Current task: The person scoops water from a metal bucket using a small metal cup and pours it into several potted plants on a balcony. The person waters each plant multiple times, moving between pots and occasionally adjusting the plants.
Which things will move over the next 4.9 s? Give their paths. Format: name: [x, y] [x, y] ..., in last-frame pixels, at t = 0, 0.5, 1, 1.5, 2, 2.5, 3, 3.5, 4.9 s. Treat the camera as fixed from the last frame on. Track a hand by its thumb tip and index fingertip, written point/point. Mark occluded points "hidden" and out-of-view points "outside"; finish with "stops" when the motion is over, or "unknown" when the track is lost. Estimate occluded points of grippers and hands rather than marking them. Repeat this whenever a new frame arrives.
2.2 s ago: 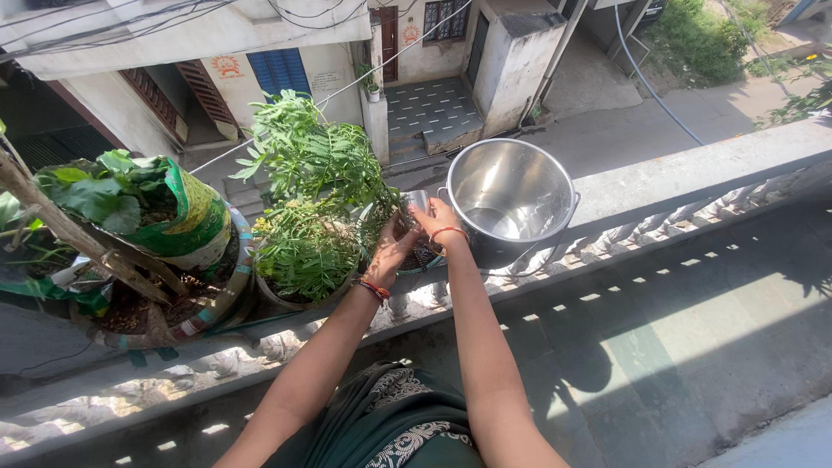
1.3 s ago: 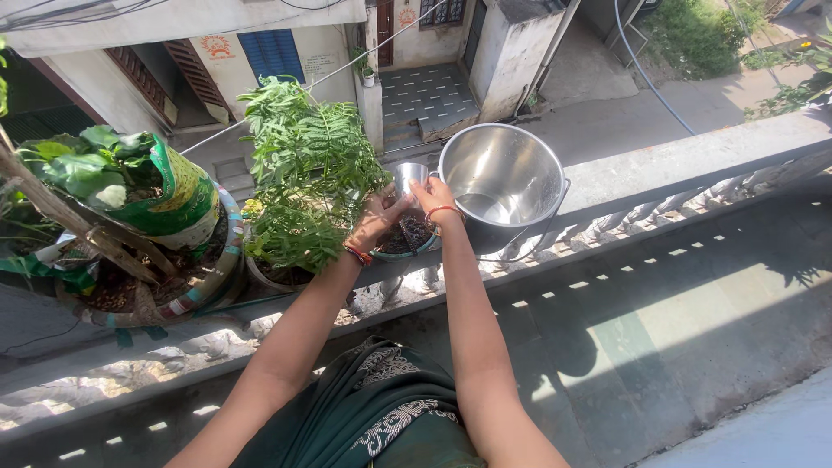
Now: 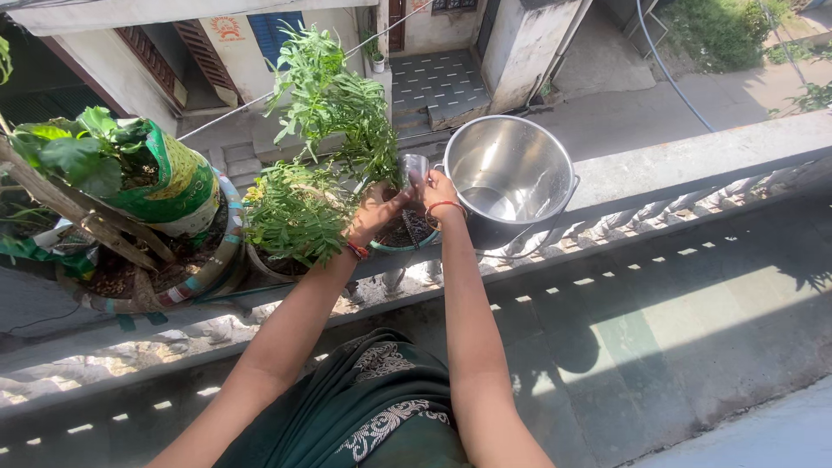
left hand: [409, 192]/[407, 188] [419, 204]/[409, 185] [420, 209]/[415, 198] [418, 211]/[405, 198] stops
right hand: [414, 177]/[420, 184] [412, 188]/[410, 172] [408, 193]/[409, 169] [397, 193]/[403, 168] [398, 191]/[407, 169] [394, 190]/[406, 173] [398, 186]/[412, 171] [402, 187]/[416, 174] [402, 190]/[418, 177]

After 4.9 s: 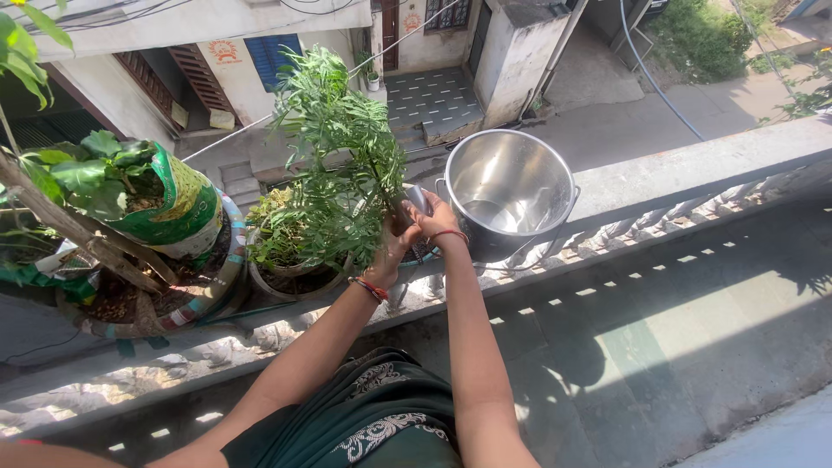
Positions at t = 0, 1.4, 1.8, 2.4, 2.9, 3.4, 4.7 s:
small steel cup: [415, 199] hidden hidden [509, 234] stops
steel bucket: [508, 190] [508, 203] [503, 199] [502, 201] [510, 216] [508, 273] [374, 351]
left hand: [421, 227]/[411, 214] [488, 232]/[486, 227] [479, 230]/[480, 226] [448, 203]/[431, 168] [458, 219]/[443, 182] [446, 277]/[440, 235] [353, 372]/[343, 343]
right hand: [409, 207]/[425, 195] [530, 229]/[527, 238] [531, 222]/[536, 236] [534, 238]/[539, 239] [546, 257]/[550, 249] [546, 323]/[551, 307] [430, 358]/[423, 328]

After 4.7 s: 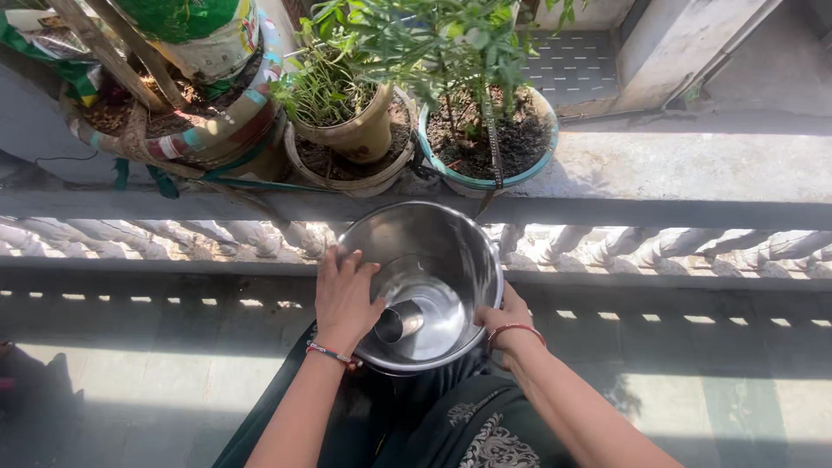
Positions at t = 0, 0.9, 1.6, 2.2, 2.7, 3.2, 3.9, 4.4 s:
small steel cup: [399, 321] [373, 298] [347, 329] [271, 330] [282, 324] [290, 338] [285, 340] [271, 324]
steel bucket: [416, 287] [384, 295] [337, 329] [276, 338] [304, 324] [312, 337] [300, 347] [393, 276]
left hand: [382, 300]/[380, 260] [388, 319]/[364, 302] [347, 323]/[330, 321] [286, 347]/[275, 344] [299, 334]/[287, 336] [304, 347]/[294, 349] [295, 353]/[286, 350] [283, 346]/[269, 347]
right hand: [484, 318]/[486, 280] [446, 320]/[448, 283] [395, 331]/[393, 293] [340, 334]/[339, 301] [356, 320]/[353, 297] [353, 328]/[350, 309] [327, 336]/[312, 295] [291, 341]/[268, 314]

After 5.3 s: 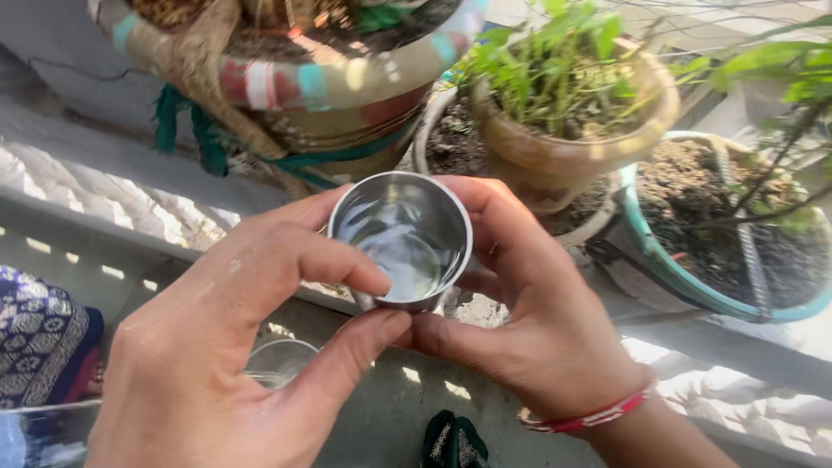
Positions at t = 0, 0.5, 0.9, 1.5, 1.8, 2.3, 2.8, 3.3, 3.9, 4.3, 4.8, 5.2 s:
small steel cup: [399, 243] outside outside outside outside outside outside outside outside outside outside outside
left hand: [386, 323]/[356, 274] outside outside outside outside outside outside outside outside outside outside outside
right hand: [400, 330]/[415, 199] outside outside outside outside outside outside outside outside outside outside outside/[814, 74]

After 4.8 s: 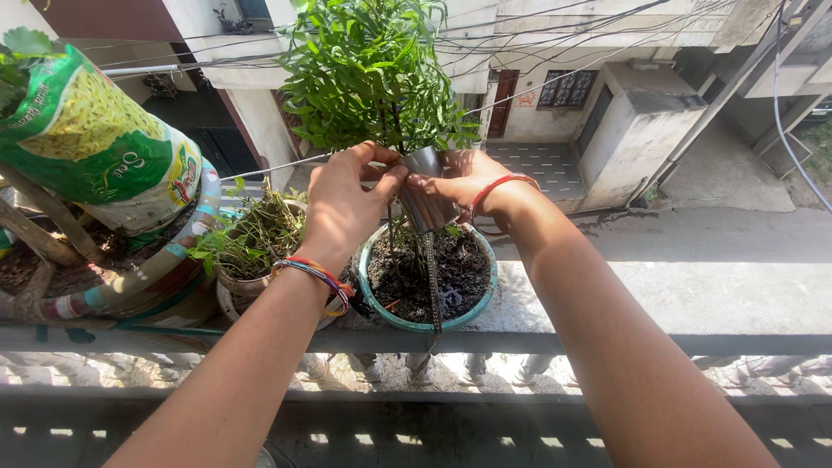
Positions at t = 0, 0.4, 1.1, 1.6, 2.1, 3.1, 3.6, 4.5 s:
small steel cup: [425, 191] [426, 192] [430, 200] [426, 200] [402, 206] [273, 238] [214, 219] [230, 223]
left hand: [402, 173]/[394, 161] [397, 172]/[389, 159] [401, 181]/[392, 164] [401, 183]/[393, 167] [379, 200]/[375, 178] [225, 213]/[231, 207] [161, 178]/[179, 184] [189, 178]/[200, 182]
right hand: [411, 183]/[418, 173] [412, 184]/[427, 174] [412, 191]/[428, 179] [414, 193]/[434, 180] [390, 211]/[415, 171] [249, 220]/[297, 200] [183, 181]/[241, 203] [211, 186]/[259, 193]

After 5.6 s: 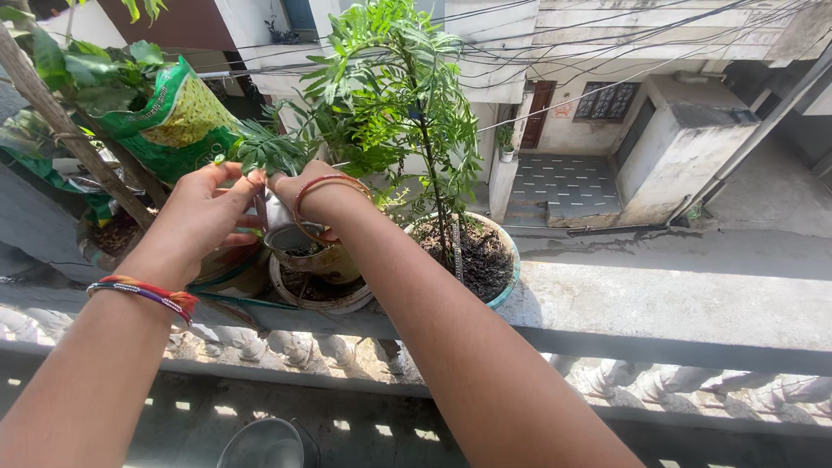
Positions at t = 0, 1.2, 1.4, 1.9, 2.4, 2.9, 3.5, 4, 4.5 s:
small steel cup: [286, 218] [268, 220] [260, 225] [300, 207] [292, 199] [295, 196] [287, 212] [268, 252] [188, 318]
left hand: [259, 174]/[258, 178] [243, 172]/[242, 171] [235, 176]/[239, 179] [272, 155]/[270, 165] [270, 153]/[267, 153] [265, 152]/[277, 160] [263, 168]/[278, 191] [236, 218]/[253, 219] [163, 312]/[185, 298]
right hand: [267, 174]/[301, 200] [246, 171]/[305, 207] [247, 178]/[300, 203] [285, 156]/[337, 188] [275, 148]/[328, 184] [279, 144]/[315, 179] [280, 164]/[312, 204] [270, 226]/[304, 199] [185, 314]/[280, 242]

